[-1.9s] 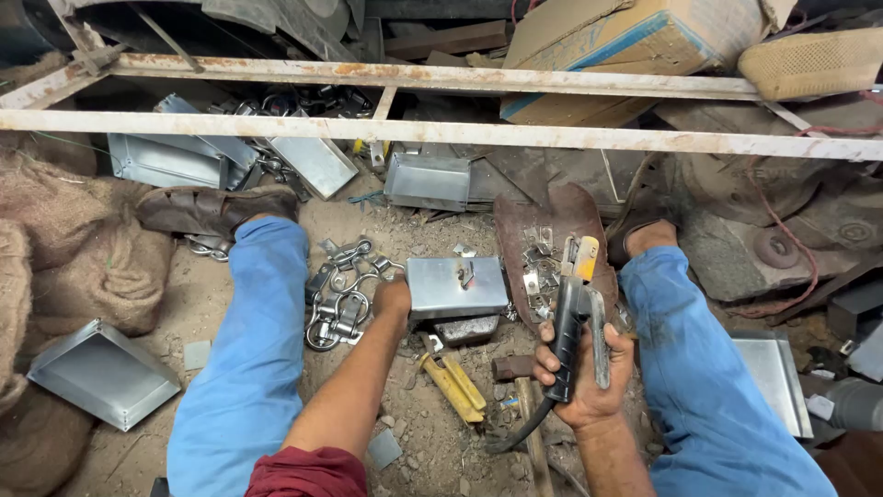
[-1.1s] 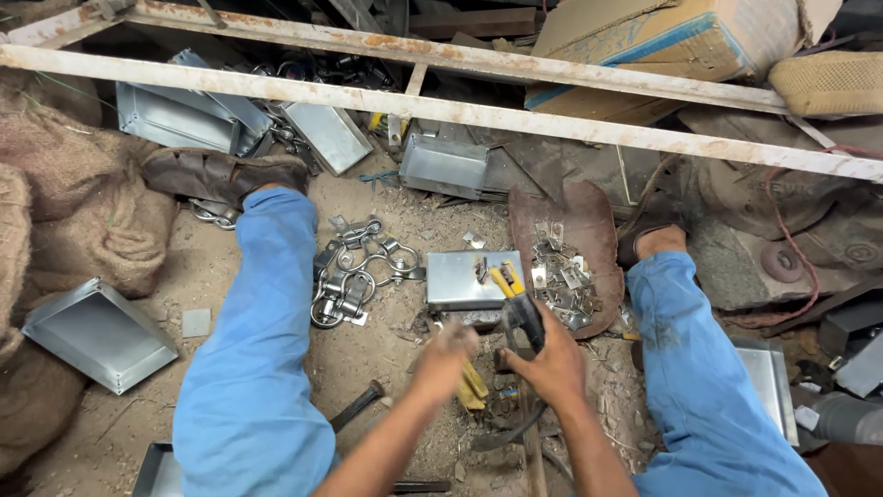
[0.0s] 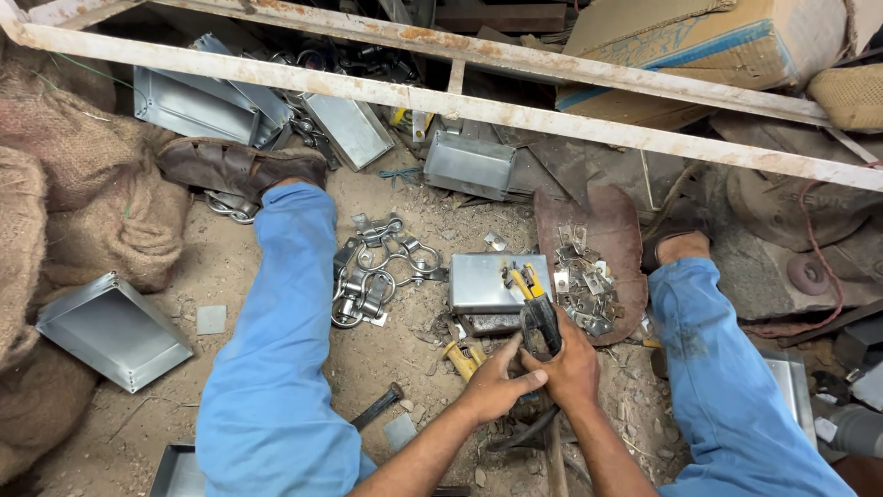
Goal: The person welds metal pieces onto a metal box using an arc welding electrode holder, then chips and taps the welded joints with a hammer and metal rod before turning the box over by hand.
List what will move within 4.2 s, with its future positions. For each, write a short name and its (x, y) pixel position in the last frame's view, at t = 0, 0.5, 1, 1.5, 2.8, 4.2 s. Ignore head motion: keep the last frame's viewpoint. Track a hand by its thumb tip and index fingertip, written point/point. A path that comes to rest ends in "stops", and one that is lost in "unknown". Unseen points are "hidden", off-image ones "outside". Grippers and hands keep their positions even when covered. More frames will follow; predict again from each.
yellow and black electrode holder: (537, 318) (606, 303) (700, 377) (727, 377) (700, 369) (599, 378)
small metal tab with a hole: hidden hidden hidden hidden (596, 328) (501, 339)
left hand: (543, 377)/(521, 329) (487, 314)/(487, 317) (596, 342)/(591, 337) (602, 312)/(600, 314) (589, 340)/(594, 331) (500, 349)/(514, 327)
right hand: (523, 353)/(551, 302) (578, 335)/(592, 313) (677, 407)/(686, 395) (703, 400)/(703, 387) (679, 397)/(681, 382) (642, 418)/(572, 376)

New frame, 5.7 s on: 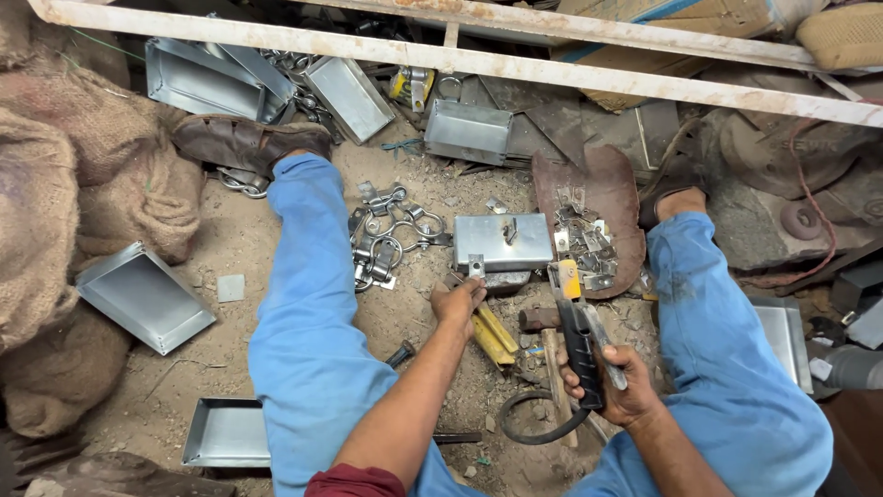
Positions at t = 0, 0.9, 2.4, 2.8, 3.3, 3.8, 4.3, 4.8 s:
yellow and black electrode holder: (575, 326) (514, 267) (509, 270) (507, 274) (507, 272) (511, 270) (505, 272) (515, 266)
right hand: (606, 350)/(564, 334) (511, 293)/(527, 263) (503, 293)/(521, 265) (501, 297)/(520, 267) (505, 296)/(518, 264) (506, 294)/(526, 267) (492, 299)/(515, 263) (503, 293)/(521, 261)

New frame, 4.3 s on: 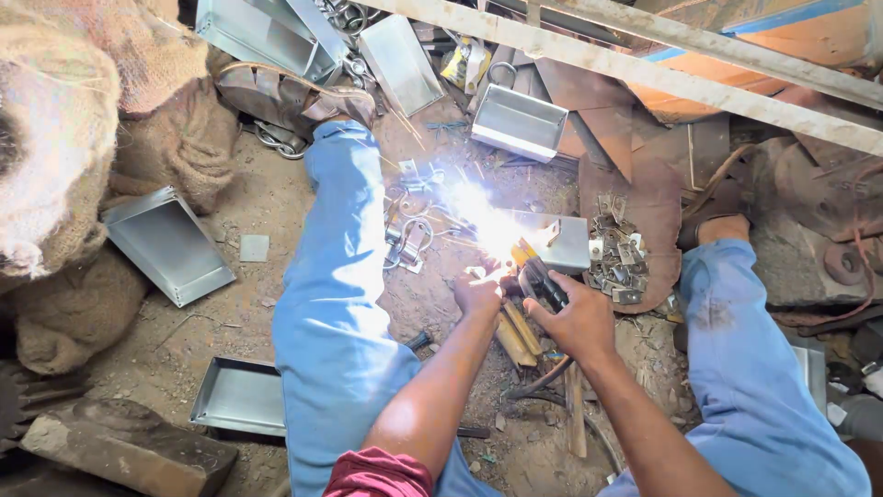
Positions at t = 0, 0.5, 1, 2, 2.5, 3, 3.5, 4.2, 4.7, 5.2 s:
yellow and black electrode holder: (541, 279) (553, 274) (547, 280) (562, 276) (556, 288) (549, 281) (538, 281) (602, 285) (623, 382) (602, 354)
left hand: (497, 278)/(492, 265) (505, 274)/(494, 271) (506, 271)/(491, 273) (506, 272)/(491, 275) (500, 276)/(487, 276) (540, 306)/(545, 316) (539, 305)/(538, 312) (574, 319)/(577, 332) (573, 400)/(560, 385) (558, 411)/(541, 392)
right hand: (525, 304)/(551, 271) (538, 301)/(559, 270) (536, 306)/(560, 279) (549, 300)/(578, 275) (564, 302)/(567, 287) (548, 298)/(560, 278) (535, 306)/(549, 273) (611, 301)/(603, 285) (616, 401)/(621, 386) (602, 380)/(619, 355)

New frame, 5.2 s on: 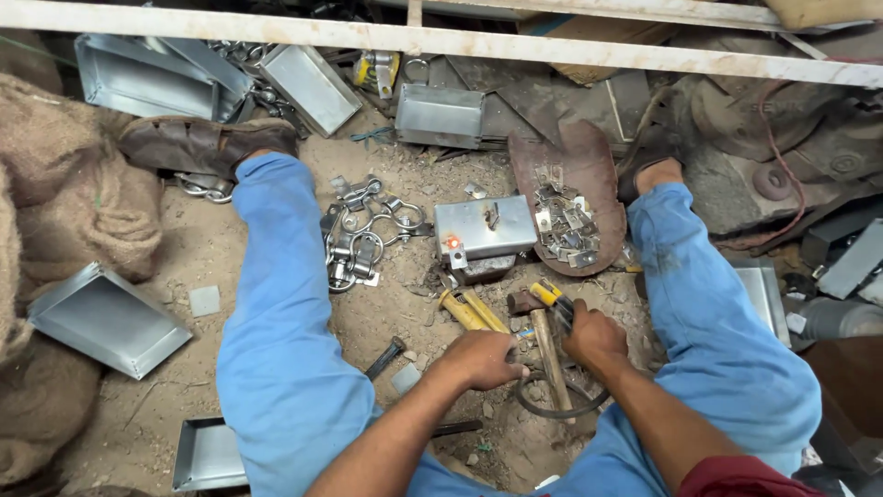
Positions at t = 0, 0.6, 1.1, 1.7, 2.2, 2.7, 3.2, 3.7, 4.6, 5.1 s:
yellow and black electrode holder: (563, 312) (653, 291) (642, 282) (616, 289) (611, 285) (612, 282) (607, 283) (612, 273) (575, 299) (574, 306)
long welding electrode rod: hidden hidden hidden hidden hidden hidden hidden (62, 206) (411, 284) (399, 274)
left hand: (526, 379)/(508, 365) (518, 375)/(500, 366) (491, 334)/(496, 352) (182, 346)/(194, 334) (177, 217)/(166, 213) (173, 213)/(170, 209) (87, 233)/(90, 231) (154, 218)/(163, 216) (489, 271)/(488, 268) (490, 272)/(489, 263)
right hand: (568, 336)/(579, 309) (635, 295)/(639, 292) (635, 281)/(630, 282) (614, 286)/(605, 288) (605, 283)/(599, 289) (605, 281)/(600, 283) (601, 284)/(601, 282) (623, 275)/(591, 278) (575, 324)/(557, 310) (565, 330)/(560, 317)

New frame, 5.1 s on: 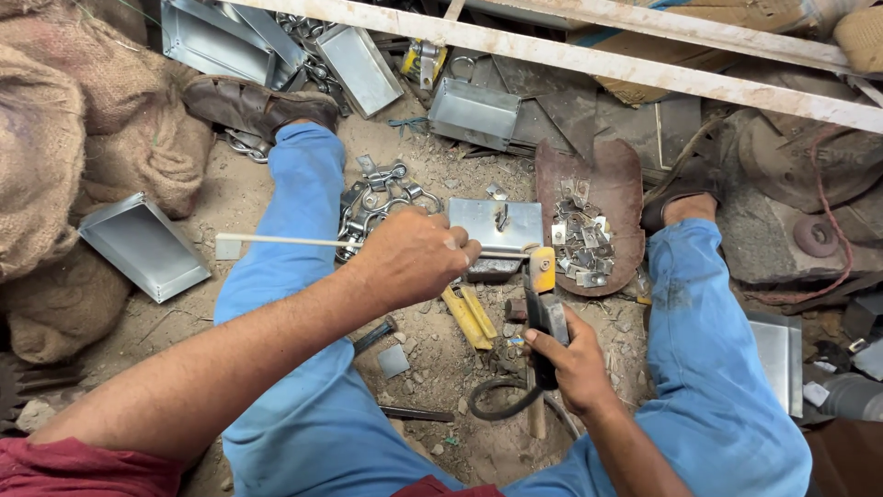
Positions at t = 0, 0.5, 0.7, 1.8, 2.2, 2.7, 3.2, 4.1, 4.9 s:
yellow and black electrode holder: (544, 312) (616, 348) (746, 398) (643, 397) (628, 396) (641, 403) (634, 400) stops
long welding electrode rod: (373, 246) (565, 254) (670, 242) (564, 290) (551, 293) (560, 295) (549, 295) (562, 299) (558, 298)
left hand: (454, 258)/(457, 249) (504, 275)/(506, 247) (516, 369)/(512, 364) (594, 433)/(601, 427) (597, 448)/(596, 423) (599, 457)/(603, 433) stops
right hand: (528, 333)/(529, 321) (597, 365)/(608, 325) (704, 396)/(728, 366) (609, 405)/(627, 388) (594, 404)/(614, 382) (603, 412)/(625, 396) stops

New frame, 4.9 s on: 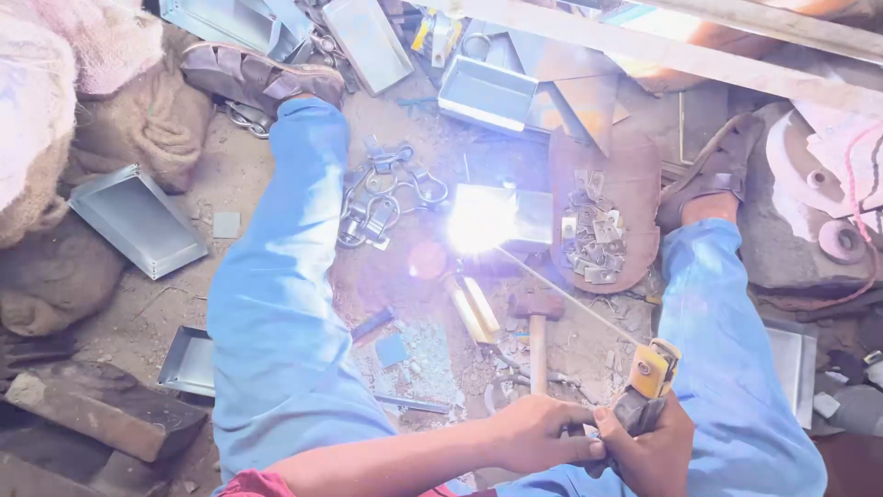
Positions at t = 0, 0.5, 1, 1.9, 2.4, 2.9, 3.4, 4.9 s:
yellow and black electrode holder: (640, 398) (642, 398) (644, 413) (548, 376) (550, 375) (546, 369) (545, 371) (677, 380)
long welding electrode rod: (566, 293) (569, 295) (570, 291) (483, 291) (485, 286) (481, 283) (482, 285) (623, 251)
left hand: (599, 456)/(601, 430) (596, 454)/(604, 428) outside/(580, 446) (523, 398)/(546, 416) (528, 397)/(556, 402) (526, 387)/(524, 413) (523, 389)/(523, 410) (504, 408)/(514, 393)
right hand: (605, 411)/(625, 393) (606, 410)/(630, 387) (594, 430)/(632, 382) (528, 419)/(549, 360) (531, 418)/(556, 357) (518, 405)/(556, 346) (514, 401)/(553, 344) (641, 377)/(665, 374)

